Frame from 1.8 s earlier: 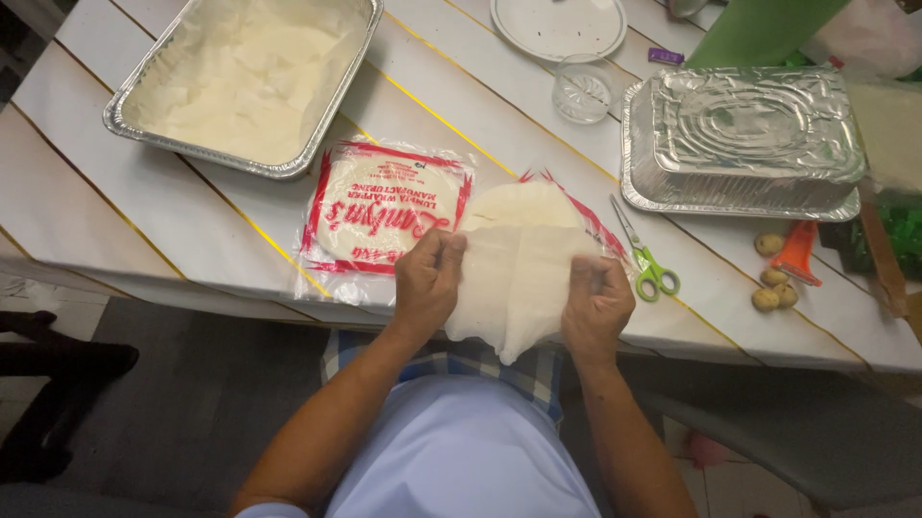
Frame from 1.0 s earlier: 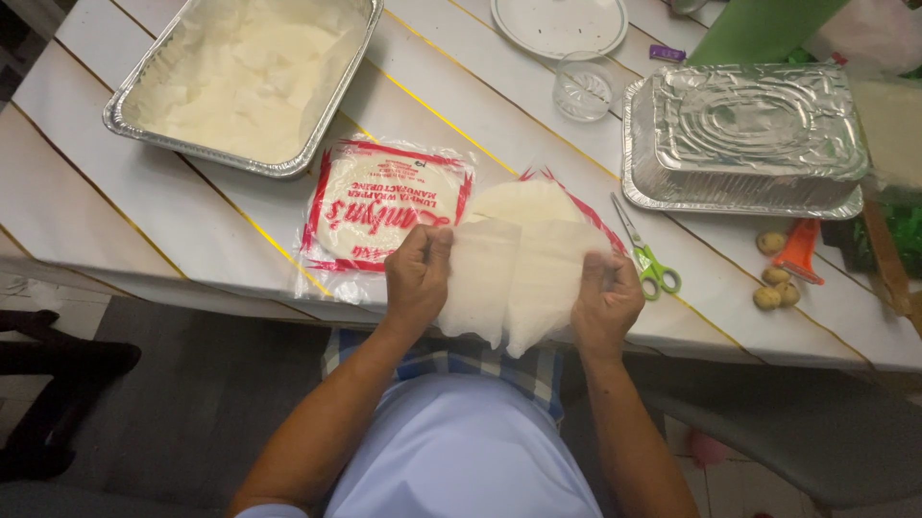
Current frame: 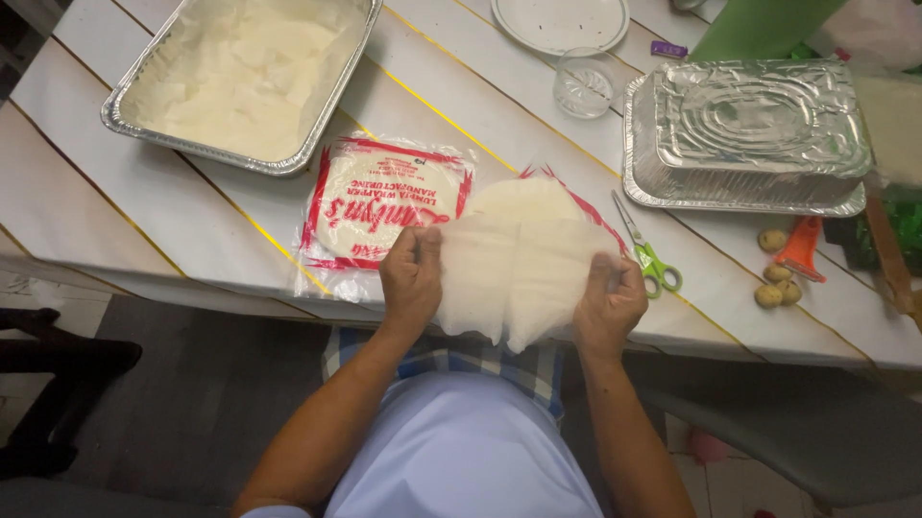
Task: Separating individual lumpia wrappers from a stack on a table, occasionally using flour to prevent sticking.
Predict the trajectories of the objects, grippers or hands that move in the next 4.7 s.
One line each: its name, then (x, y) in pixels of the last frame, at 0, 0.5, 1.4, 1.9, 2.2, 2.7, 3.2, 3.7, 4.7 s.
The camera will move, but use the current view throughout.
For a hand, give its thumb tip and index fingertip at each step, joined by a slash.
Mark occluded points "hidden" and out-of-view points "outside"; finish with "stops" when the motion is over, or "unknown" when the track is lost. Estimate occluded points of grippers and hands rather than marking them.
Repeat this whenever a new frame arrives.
thin translucent lumpia wrapper: (474, 278) (467, 277) (461, 275) (455, 273) (449, 273) (428, 275) (403, 295) (224, 228) outside
thin translucent lumpia wrapper: (550, 281) (548, 284) (550, 284) (548, 283) (548, 285) (567, 295) (568, 297) (536, 260) (519, 212)
left hand: (432, 230)/(440, 251) (430, 221)/(436, 244) (414, 224)/(423, 244) (402, 225)/(412, 247) (400, 223)/(407, 241) (375, 220)/(386, 237) (399, 249)/(402, 260) (206, 175)/(208, 165) outside
right hand: (604, 252)/(598, 270) (604, 251)/(600, 271) (610, 255)/(605, 271) (613, 256)/(607, 273) (613, 253)/(605, 272) (623, 258)/(616, 275) (608, 253)/(605, 267) (558, 205)/(557, 212) (543, 162)/(542, 178)

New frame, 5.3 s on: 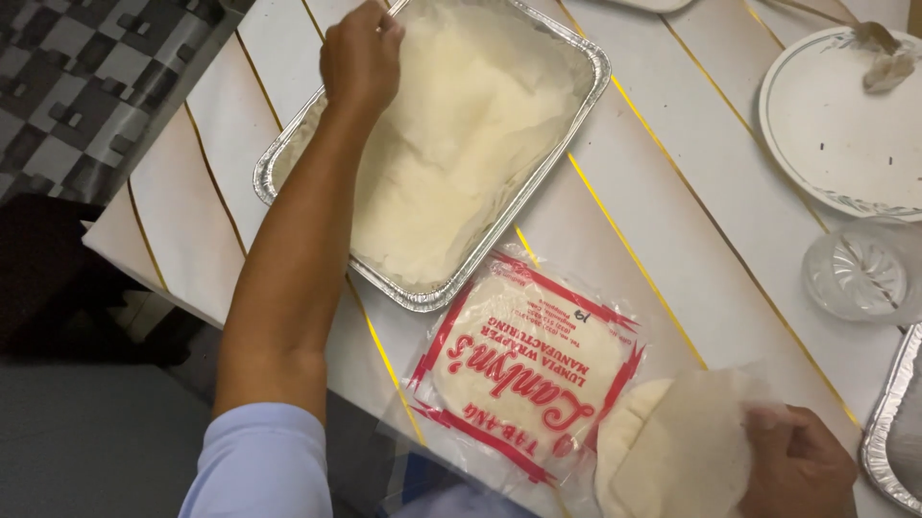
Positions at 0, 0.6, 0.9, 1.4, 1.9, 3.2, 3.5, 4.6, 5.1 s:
thin translucent lumpia wrapper: (439, 89) (431, 93) (431, 89) (420, 94) (420, 94) hidden hidden hidden hidden
thin translucent lumpia wrapper: (691, 446) (692, 446) (694, 445) (693, 447) (620, 483) (383, 127) (400, 122) (377, 145) (380, 144)
left hand: (395, 29)/(389, 40) (374, 51)/(380, 45) (367, 37)/(375, 40) (368, 24)/(348, 8) (547, 463)/(603, 344) (360, 63)/(357, 78) (360, 74)/(349, 84) (358, 187)/(343, 189) (379, 190)/(354, 181)
right hand: (758, 411)/(746, 417) (754, 413)/(743, 419) (756, 413)/(744, 418) (756, 414)/(742, 431) (661, 460)/(650, 450) (644, 386)/(645, 358) (632, 385)/(632, 356) (616, 380)/(614, 359) (612, 379)/(608, 360)

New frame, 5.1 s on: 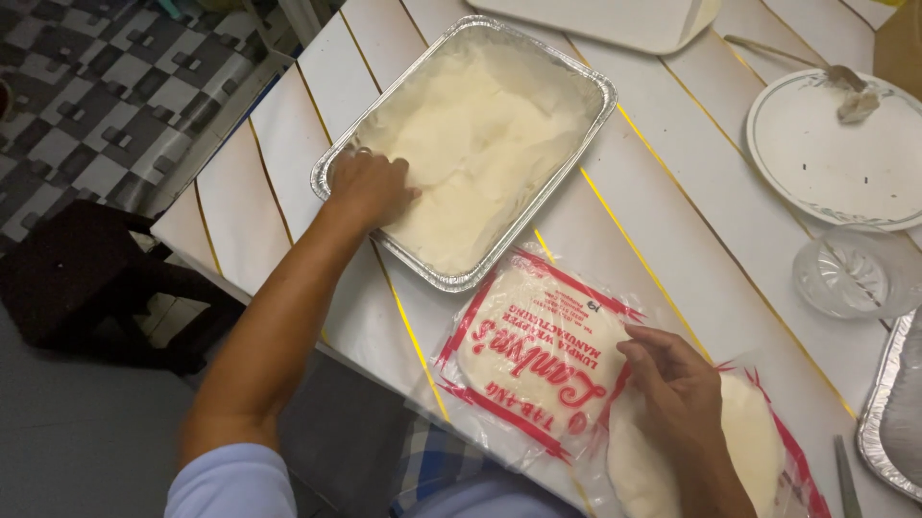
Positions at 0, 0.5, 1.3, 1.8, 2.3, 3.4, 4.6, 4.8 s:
left hand: (419, 189)/(397, 183) (414, 193)/(394, 158) (388, 163)/(396, 133) (439, 204)/(423, 217) (455, 253)/(463, 205) outside/(622, 511) outside/(658, 485) outside/(661, 484)
right hand: (629, 346)/(624, 333) (623, 348)/(619, 334) (620, 350)/(616, 338) (622, 348)/(618, 335) (756, 352)/(742, 327) outside outside outside

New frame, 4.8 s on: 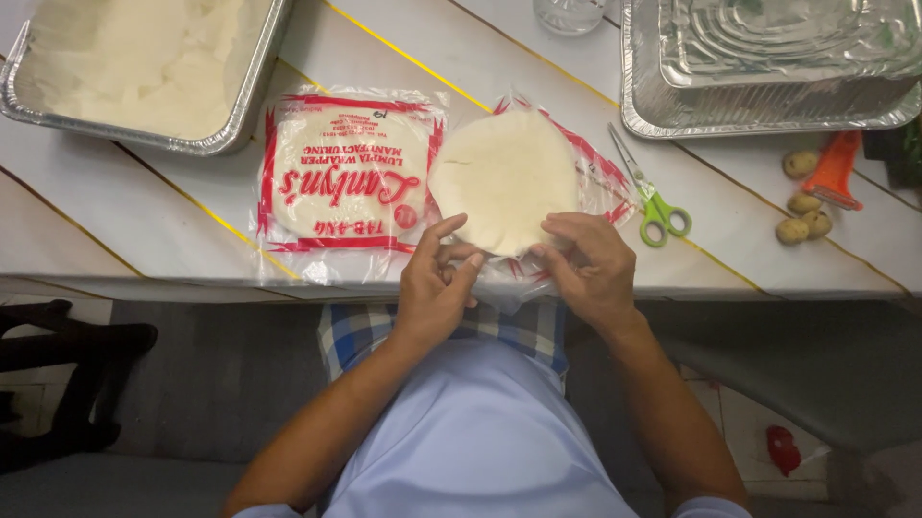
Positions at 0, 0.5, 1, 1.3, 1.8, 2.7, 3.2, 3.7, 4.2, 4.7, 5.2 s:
round stack of lumpia wrappers: (504, 183) (503, 185) (507, 182) (509, 179) (513, 175) (501, 169) stops
left hand: (474, 259)/(462, 218) (500, 267)/(495, 236) (539, 258)/(534, 257) (544, 252)/(549, 242) (548, 231)/(559, 221) (523, 215)/(529, 211) (514, 229)/(523, 210) (523, 225)/(538, 195) (510, 224)/(532, 188) (506, 224)/(526, 198) (503, 207)/(522, 187)
right hand: (533, 244)/(542, 224) (586, 224)/(598, 205) (593, 237)/(608, 211) (597, 237)/(613, 210) (573, 232)/(597, 203) (543, 247)/(554, 221) (551, 224)/(550, 201) (552, 217)/(550, 206) (554, 216)/(552, 202) (551, 223)/(553, 202) (549, 224)/(552, 205)

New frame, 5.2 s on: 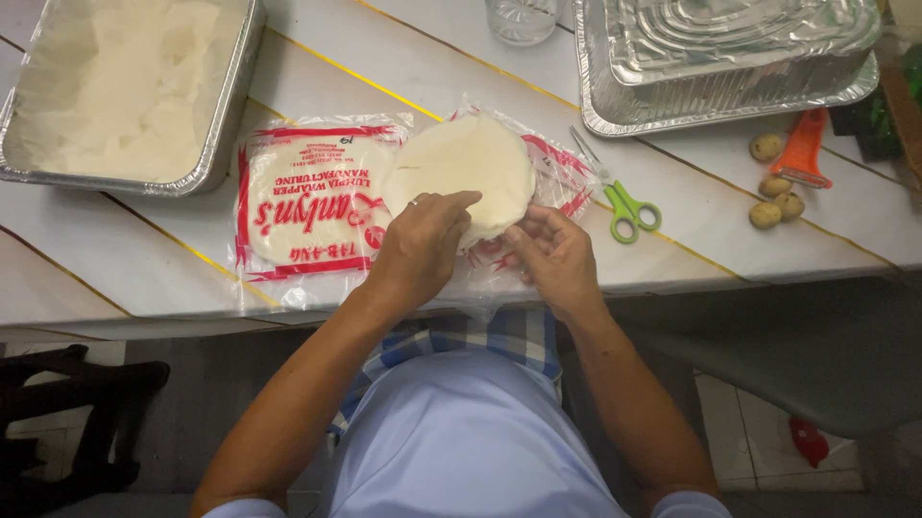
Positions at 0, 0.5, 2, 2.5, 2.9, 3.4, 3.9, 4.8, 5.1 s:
round stack of lumpia wrappers: (458, 180) (458, 182) (457, 194) (464, 195) (462, 196) stops
left hand: (460, 220)/(476, 198) (460, 225)/(474, 199) (433, 256)/(420, 236) (433, 254)/(432, 246) (433, 255)/(431, 253) (437, 257)/(435, 255) (436, 253)/(433, 255) (432, 246)/(431, 251) (436, 241)/(435, 245)
right hand: (510, 232)/(514, 213) (508, 239)/(520, 218) (506, 229)/(511, 229) (512, 242)/(516, 239) (513, 240)/(516, 238) (513, 239)/(515, 237) (513, 241)/(514, 239) (511, 250)/(514, 242) (473, 279)/(489, 237)

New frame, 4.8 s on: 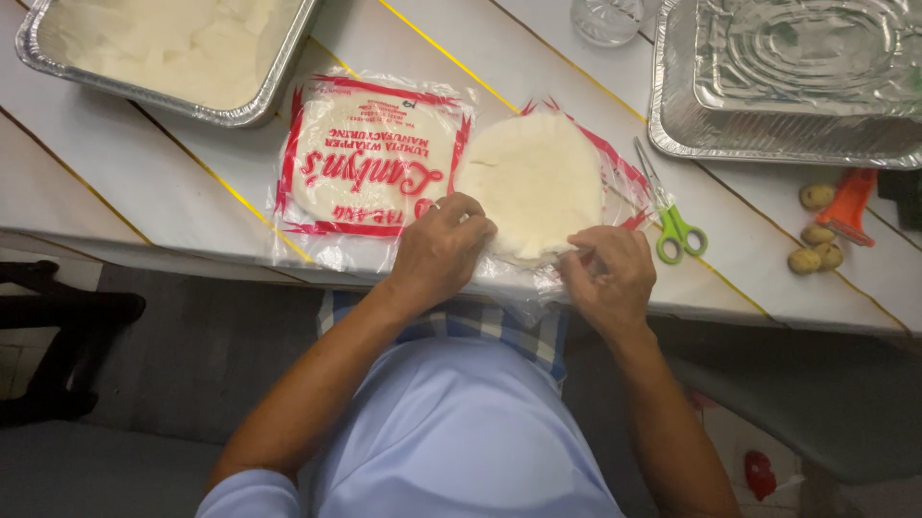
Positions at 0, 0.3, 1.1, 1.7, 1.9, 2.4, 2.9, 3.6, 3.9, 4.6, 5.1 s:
left hand: (489, 231)/(486, 235) (494, 226)/(492, 230) (487, 251)/(495, 237) (491, 255)/(490, 225) (491, 257)/(491, 230) (487, 257)/(485, 225) (490, 259)/(487, 230) (489, 257)/(480, 226) (489, 258)/(480, 227) (496, 261)/(494, 229) (503, 245)/(508, 218)
right hand: (565, 249)/(572, 242) (530, 271)/(556, 232) (518, 223)/(525, 222) (518, 222)/(524, 220) (526, 222)/(529, 220) (515, 223)/(519, 220) (524, 225)/(529, 224) (518, 209)/(515, 206) (521, 209)/(520, 203) (538, 240)/(545, 227) (545, 233)/(557, 223)

